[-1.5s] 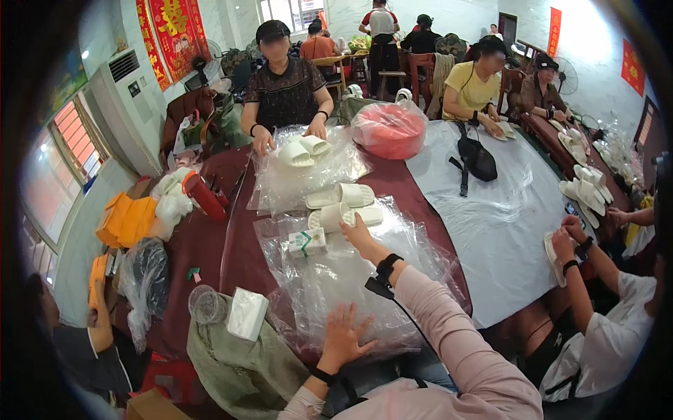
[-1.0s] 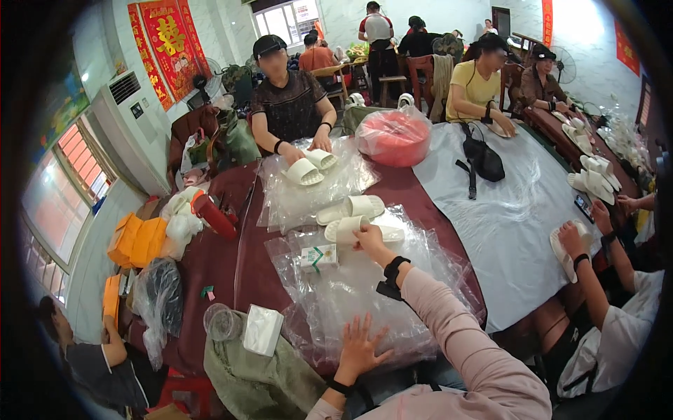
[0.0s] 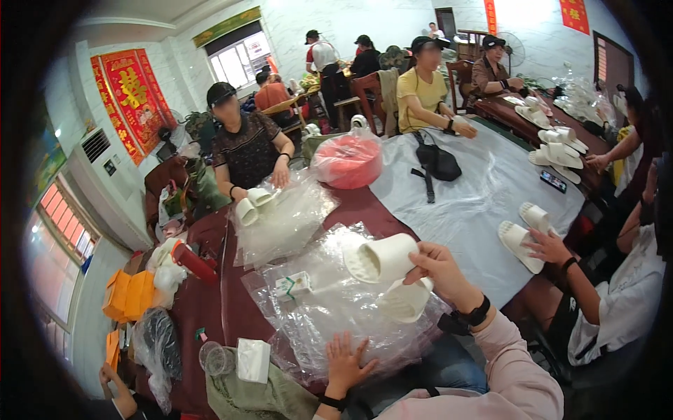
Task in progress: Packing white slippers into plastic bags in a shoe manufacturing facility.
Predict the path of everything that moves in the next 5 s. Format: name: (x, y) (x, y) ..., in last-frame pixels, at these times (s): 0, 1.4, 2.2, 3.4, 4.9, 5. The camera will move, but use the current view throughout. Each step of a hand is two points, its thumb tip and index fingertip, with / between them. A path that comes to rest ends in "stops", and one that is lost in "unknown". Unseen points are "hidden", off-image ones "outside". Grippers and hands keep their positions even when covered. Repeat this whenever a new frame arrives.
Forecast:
white slipper: (381, 258) (400, 267) (400, 266) (379, 259) (379, 262) (401, 280)
white slipper: (407, 299) (386, 300) (386, 300) (386, 300) (392, 300) (420, 317)
right hand: (414, 254)/(406, 256) (385, 248)/(392, 241) (403, 276)/(384, 262) (381, 261)/(368, 248) (403, 290)/(388, 276) (439, 299)/(417, 286)

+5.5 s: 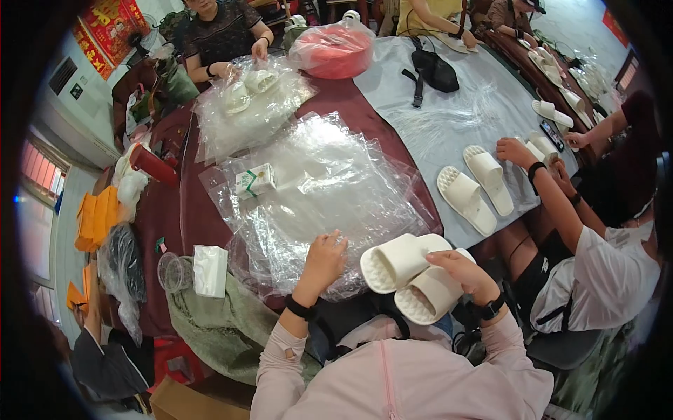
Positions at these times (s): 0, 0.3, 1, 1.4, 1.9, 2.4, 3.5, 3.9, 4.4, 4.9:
white slipper: (403, 260) (388, 258) (390, 205) (390, 188) (370, 192) (357, 199) (357, 199) (357, 199) (364, 205) (362, 198)
white slipper: (433, 291) (416, 293) (364, 238) (354, 216) (333, 218) (334, 229) (334, 229) (334, 229) (334, 228) (319, 196)
white slipper: (466, 199) (466, 199) (466, 199) (466, 199) (466, 199) (462, 199) (327, 115) (319, 115) stops
white slipper: (488, 180) (488, 180) (488, 180) (488, 180) (488, 180) (488, 180) (325, 94) stops
clear plastic bag: (331, 208) (330, 208) (347, 207) (346, 204) (342, 211) (338, 214) (336, 218) (337, 219) (342, 222) (336, 211)
left hand: (345, 256)/(345, 239) (342, 245)/(343, 231) (357, 244)/(362, 226) (328, 246)/(304, 228) (346, 238)/(346, 224) (327, 242)/(320, 230) (336, 243)/(328, 232) (335, 244)/(326, 232) (342, 251)/(332, 233) (330, 248)/(323, 226)
right hand: (430, 253)/(420, 260) (411, 256)/(401, 265) (370, 217)/(367, 208) (368, 213)/(369, 197) (342, 206)/(343, 192) (472, 188)/(490, 186) (345, 133)/(347, 115) (384, 245)/(380, 236) (364, 273)/(354, 240) (346, 246)/(340, 218)

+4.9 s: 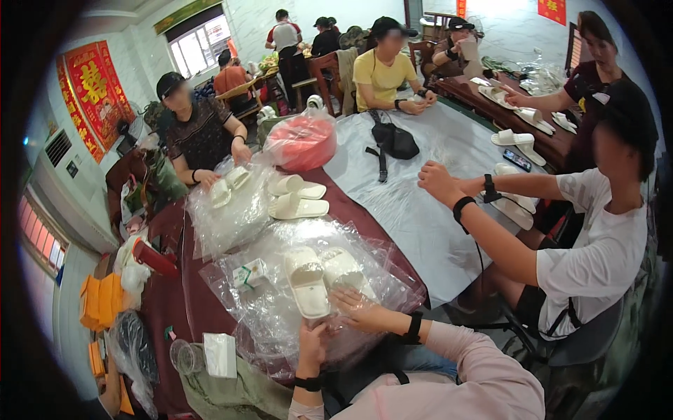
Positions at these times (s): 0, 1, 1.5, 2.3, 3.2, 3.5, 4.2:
white slipper: (347, 276) (345, 256) (348, 263) stops
left hand: (327, 324)/(317, 306) (322, 321)/(323, 322) (319, 322)/(317, 321) (315, 331)/(301, 320) (317, 361)/(314, 333) (322, 353)/(319, 337) (303, 335)/(315, 340)
right hand: (341, 320)/(330, 297) (352, 303)/(350, 285) (326, 311)/(334, 298) (395, 337)/(383, 318) (405, 312)/(398, 309) (400, 309)/(394, 305) (401, 282)/(396, 287)

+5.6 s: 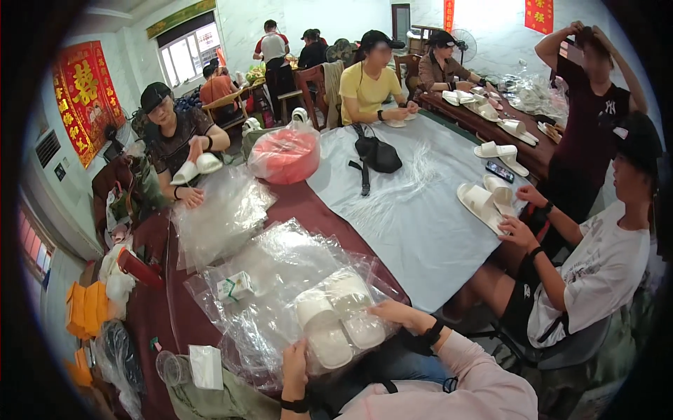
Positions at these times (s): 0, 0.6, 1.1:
white slipper: (354, 307) (317, 319) (322, 343)
white slipper: (323, 328) (296, 342) (297, 357)
clear plastic bag: (334, 313) (307, 329) (308, 351)
left hand: (304, 342)/(307, 344) (313, 371)/(300, 352) (324, 381)/(327, 368)
right hand: (364, 310)/(373, 319) (334, 335)/(329, 341) (326, 364)/(326, 371)

